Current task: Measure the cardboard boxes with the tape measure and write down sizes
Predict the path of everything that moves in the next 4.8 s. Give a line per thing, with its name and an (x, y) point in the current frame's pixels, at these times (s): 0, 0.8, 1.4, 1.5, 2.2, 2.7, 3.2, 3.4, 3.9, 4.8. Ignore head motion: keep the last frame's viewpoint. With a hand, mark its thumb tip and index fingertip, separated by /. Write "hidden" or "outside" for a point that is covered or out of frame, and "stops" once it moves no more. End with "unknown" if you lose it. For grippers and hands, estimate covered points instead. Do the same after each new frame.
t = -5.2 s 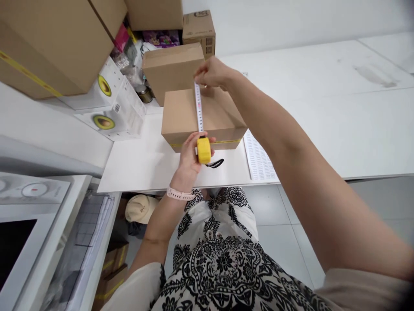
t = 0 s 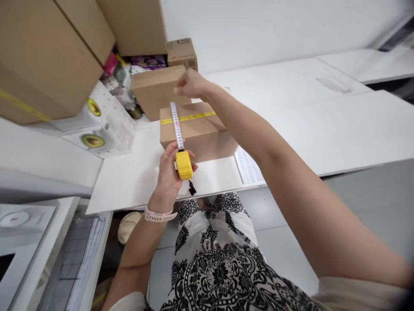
yellow tape measure: (184, 164) (252, 216) (262, 162) (260, 159) (256, 160) stops
black and clear pen: (260, 128) (260, 128) (285, 108) (277, 112) (278, 116) stops
left hand: (184, 148)/(184, 142) (266, 192)/(261, 200) (266, 149)/(269, 140) (264, 146)/(264, 136) (258, 145)/(258, 139) stops
right hand: (175, 81)/(180, 81) (270, 129)/(262, 126) (275, 108)/(272, 110) (268, 109)/(266, 113) (255, 121)/(259, 124) (256, 125)/(262, 126) stops

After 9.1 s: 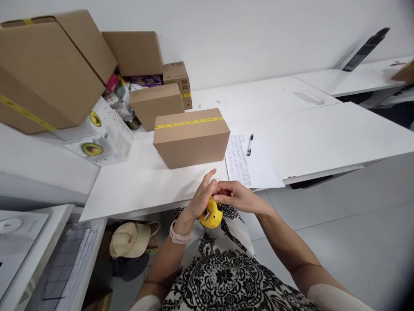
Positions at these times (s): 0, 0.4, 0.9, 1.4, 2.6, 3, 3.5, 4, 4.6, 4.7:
cardboard box with yellow tape stripe: (191, 137) (191, 137) (191, 137) (196, 139) (196, 152) stops
yellow tape measure: (211, 215) (199, 228) (157, 188) (145, 169) (131, 159) (130, 155) (131, 155) (136, 155) stops
right hand: (214, 199)/(212, 199) (215, 189)/(218, 193) (231, 152)/(229, 151) (228, 139)/(229, 136) (232, 131)/(234, 131) (228, 132)/(228, 131) (224, 133)/(227, 131) stops

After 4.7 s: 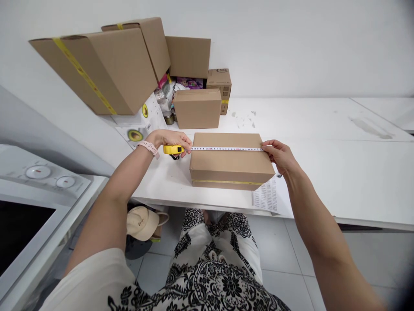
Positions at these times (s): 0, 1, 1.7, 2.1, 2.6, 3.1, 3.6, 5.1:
yellow tape measure: (173, 149) (238, 219) (240, 216) (236, 215) (236, 215) (236, 216) (238, 215) (187, 189)
left hand: (192, 153)/(188, 154) (249, 197)/(251, 188) (248, 192)/(240, 176) (244, 188)/(235, 175) (243, 187)/(234, 174) (244, 188)/(234, 174) (244, 188)/(234, 174) (189, 162)/(174, 151)
right hand: (260, 149)/(264, 147) (229, 129)/(235, 131) (227, 134)/(230, 135) (226, 133)/(229, 132) (226, 132)/(231, 133) (227, 133)/(232, 132) (234, 131)/(236, 133) (276, 156)/(273, 158)

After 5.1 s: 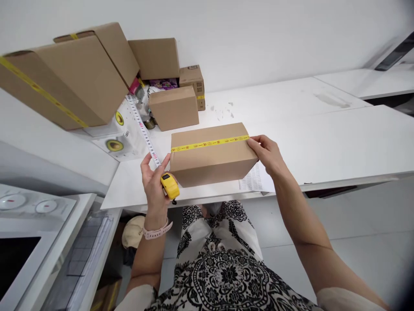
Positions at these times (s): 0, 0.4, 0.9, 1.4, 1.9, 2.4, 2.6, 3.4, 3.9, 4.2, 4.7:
yellow tape measure: (170, 186) (221, 233) (233, 219) (238, 218) (231, 219) (224, 210) stops
left hand: (165, 160)/(151, 153) (213, 196)/(210, 185) (228, 183)/(223, 173) (230, 183)/(219, 166) (227, 184)/(218, 166) (221, 177)/(216, 164) stops
right hand: (248, 140)/(248, 142) (241, 110)/(234, 107) (203, 122)/(206, 124) (204, 128)/(206, 128) stops

